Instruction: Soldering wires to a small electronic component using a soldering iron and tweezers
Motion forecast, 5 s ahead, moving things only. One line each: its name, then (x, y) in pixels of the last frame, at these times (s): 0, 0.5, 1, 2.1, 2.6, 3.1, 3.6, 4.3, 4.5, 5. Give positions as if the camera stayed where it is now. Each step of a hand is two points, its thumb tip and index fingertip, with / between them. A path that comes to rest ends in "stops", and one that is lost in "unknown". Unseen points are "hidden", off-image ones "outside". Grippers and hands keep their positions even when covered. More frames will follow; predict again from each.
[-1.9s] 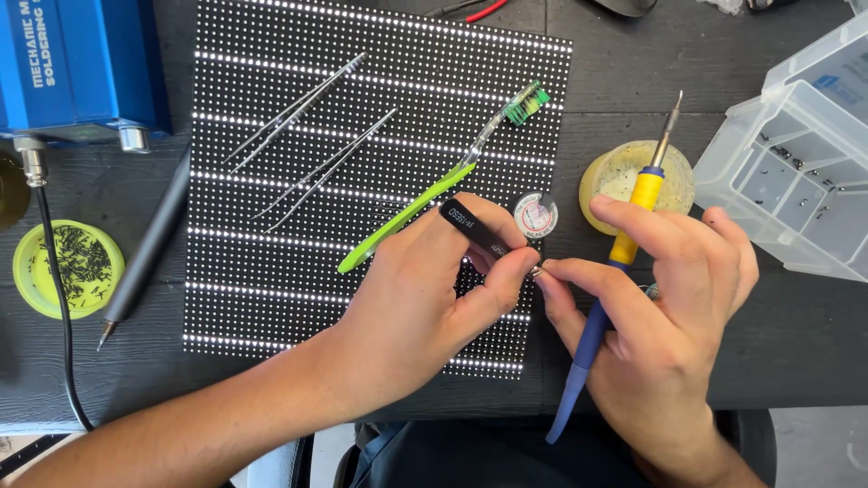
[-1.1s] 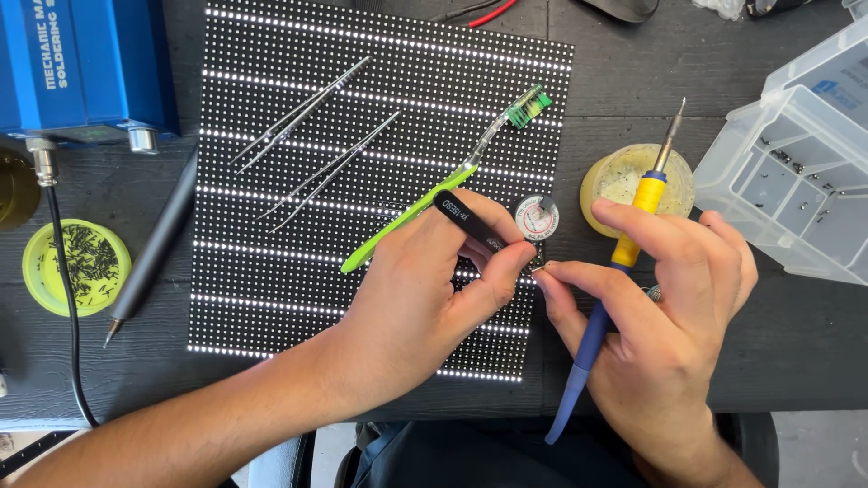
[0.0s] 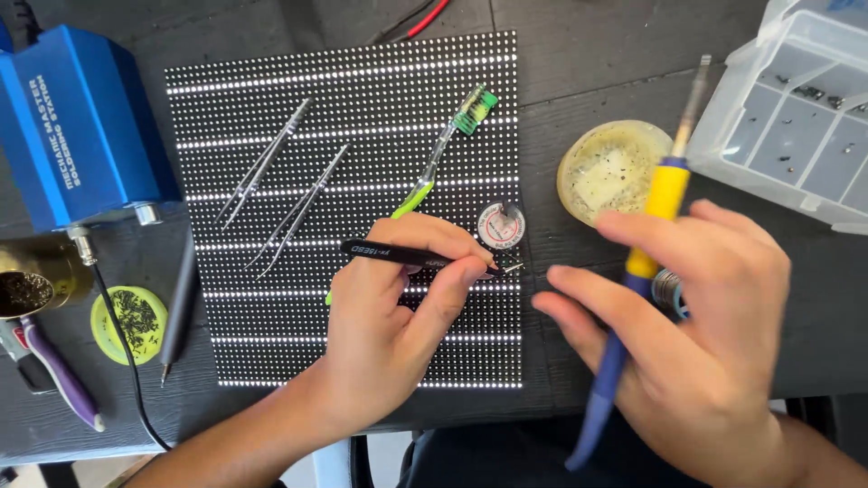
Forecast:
yellow and blue soldering iron: (643, 260) (587, 246) (621, 287) (619, 378) (607, 368) (592, 380) (589, 373) stops
black tweezers: (418, 256) (404, 262) (400, 265) (502, 312) (530, 291) (533, 290) (536, 292) stops
left hand: (469, 265)/(464, 251) (455, 268)/(452, 260) (451, 269)/(453, 266) (543, 284)/(538, 264) (552, 276)/(553, 257) (554, 276)/(551, 259) stops
right hand: (545, 299)/(559, 279) (509, 272)/(528, 275) (537, 317)/(548, 302) (623, 440)/(602, 392) (633, 395)/(583, 370) (619, 420)/(573, 384) (614, 411)/(580, 371) (611, 405)/(580, 370) stops

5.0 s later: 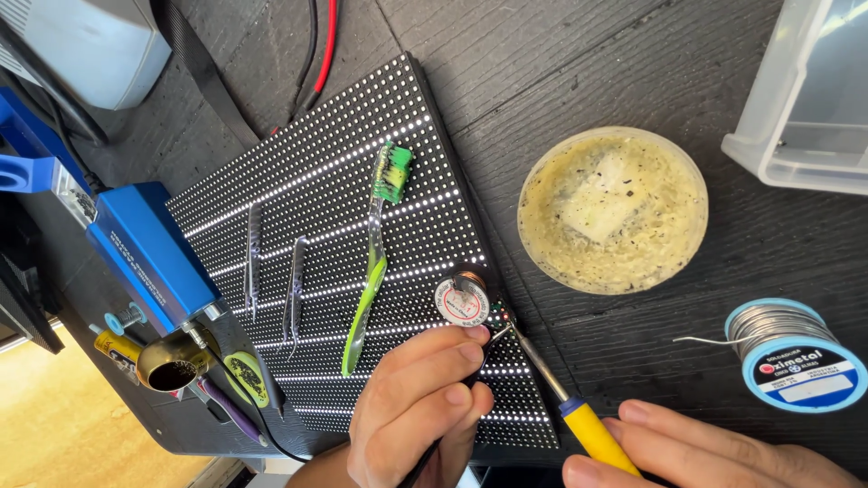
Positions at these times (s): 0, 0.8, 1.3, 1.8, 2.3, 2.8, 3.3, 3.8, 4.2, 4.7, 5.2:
left hand: (483, 402)/(453, 396) (484, 400)/(456, 398) (485, 400)/(456, 394) (487, 399)/(459, 395) (486, 398)/(458, 396) (490, 402)/(468, 398) stops
right hand: outside/(589, 459) (658, 476)/(587, 462) (654, 476)/(584, 463) (654, 478)/(583, 461) (658, 466)/(586, 464) (661, 458)/(587, 467) (660, 450)/(583, 466) (655, 465)/(580, 467) (653, 461)/(582, 465) (658, 461)/(584, 467) (661, 456)/(583, 466)

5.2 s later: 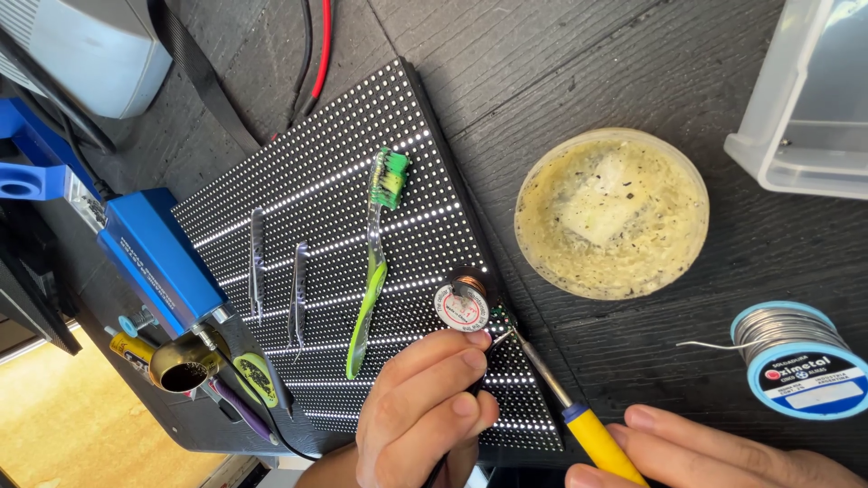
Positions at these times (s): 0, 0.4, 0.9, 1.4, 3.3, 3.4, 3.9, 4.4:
black tweezers: (439, 466) (438, 468) (438, 467) (439, 467) (433, 473) (430, 475) (426, 483) (404, 479)
left hand: (490, 407)/(467, 405) (489, 404)/(469, 403) (489, 405)/(469, 405) (491, 405)/(469, 406) (485, 416)/(462, 411) (483, 413)/(461, 410) (475, 415)/(453, 415) (457, 415)/(430, 413)
right hand: (666, 460)/(585, 470) (658, 469)/(584, 469) (659, 462)/(583, 469) (660, 465)/(583, 472) (662, 465)/(593, 459) (662, 467)/(595, 459) (659, 485)/(596, 467) outside/(594, 464)

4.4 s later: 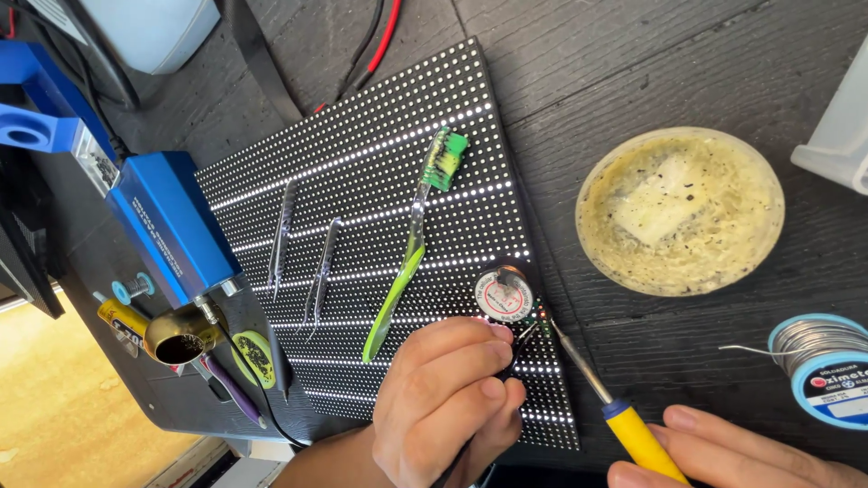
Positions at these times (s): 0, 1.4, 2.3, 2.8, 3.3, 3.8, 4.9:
yellow and blue soldering iron: (656, 458) (657, 460) outside outside outside outside outside
black tweezers: (462, 451) (429, 473) outside (18, 441) (36, 425) stops
left hand: (515, 394)/(491, 389) (487, 397)/(474, 393) outside (20, 454)/(30, 450) (37, 443)/(45, 436) stops
right hand: outside/(625, 460) outside/(620, 469) outside outside outside outside outside

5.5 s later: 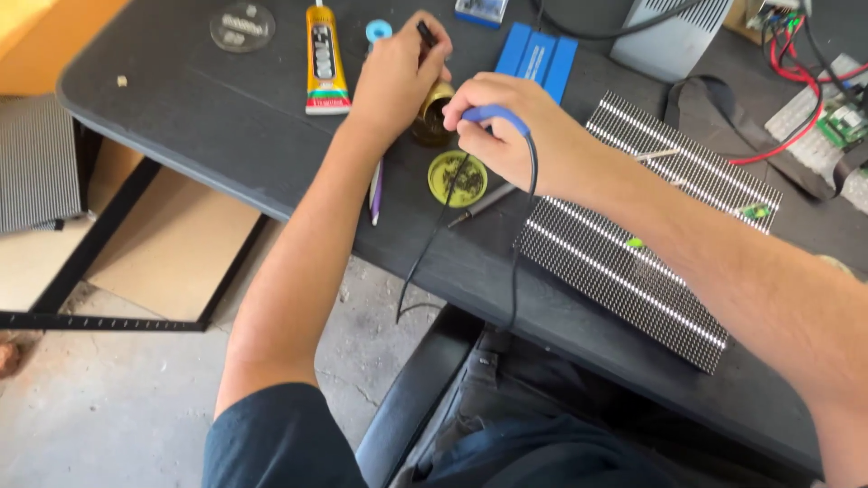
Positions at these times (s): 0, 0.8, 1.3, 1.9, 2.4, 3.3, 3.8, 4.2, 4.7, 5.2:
yellow and blue soldering iron: (471, 115) (812, 209) outside outside (847, 369) outside (822, 327) (813, 340) (816, 341) (823, 339)
black tweezers: (430, 38) (548, 124) (629, 183) (668, 201) (658, 222) stops
blue spool of solder wire: (837, 376) (837, 376) (837, 376) (837, 376) (837, 376) (830, 376) (825, 408) (823, 417) stops
left hand: (443, 46)/(442, 51) (459, 22)/(467, 23) (711, 193)/(720, 185) (734, 232)/(749, 226) unknown
right hand: (462, 127)/(451, 136) (833, 260)/(787, 232) outside outside outside/(823, 370) outside outside outside outside outside

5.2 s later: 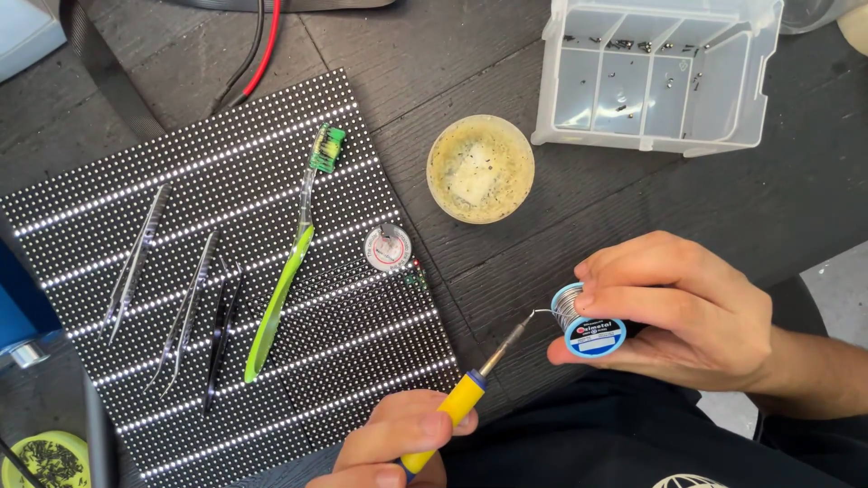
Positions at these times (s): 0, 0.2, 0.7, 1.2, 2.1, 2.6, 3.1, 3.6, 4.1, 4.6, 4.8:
yellow and blue soldering iron: (429, 445) (428, 444) (429, 446) (429, 447) (428, 448) (427, 447) (429, 448) (432, 449) outside outside outside
blue spool of solder wire: (589, 323) (588, 322) (588, 323) (588, 322) (588, 322) (587, 321) (589, 320) (605, 289) (588, 212) stops
left hand: outside/(395, 480) outside/(395, 479) outside/(394, 479) outside/(396, 479) outside/(395, 480) outside/(395, 479) outside/(396, 480) outside outside outside outside
right hand: (554, 356)/(584, 297) (556, 355)/(582, 297) (552, 355)/(583, 300) (553, 355)/(581, 299) (553, 354)/(578, 298) (554, 354)/(579, 299) (555, 352)/(581, 296) (563, 307)/(596, 257) (554, 370)/(591, 359) outside outside

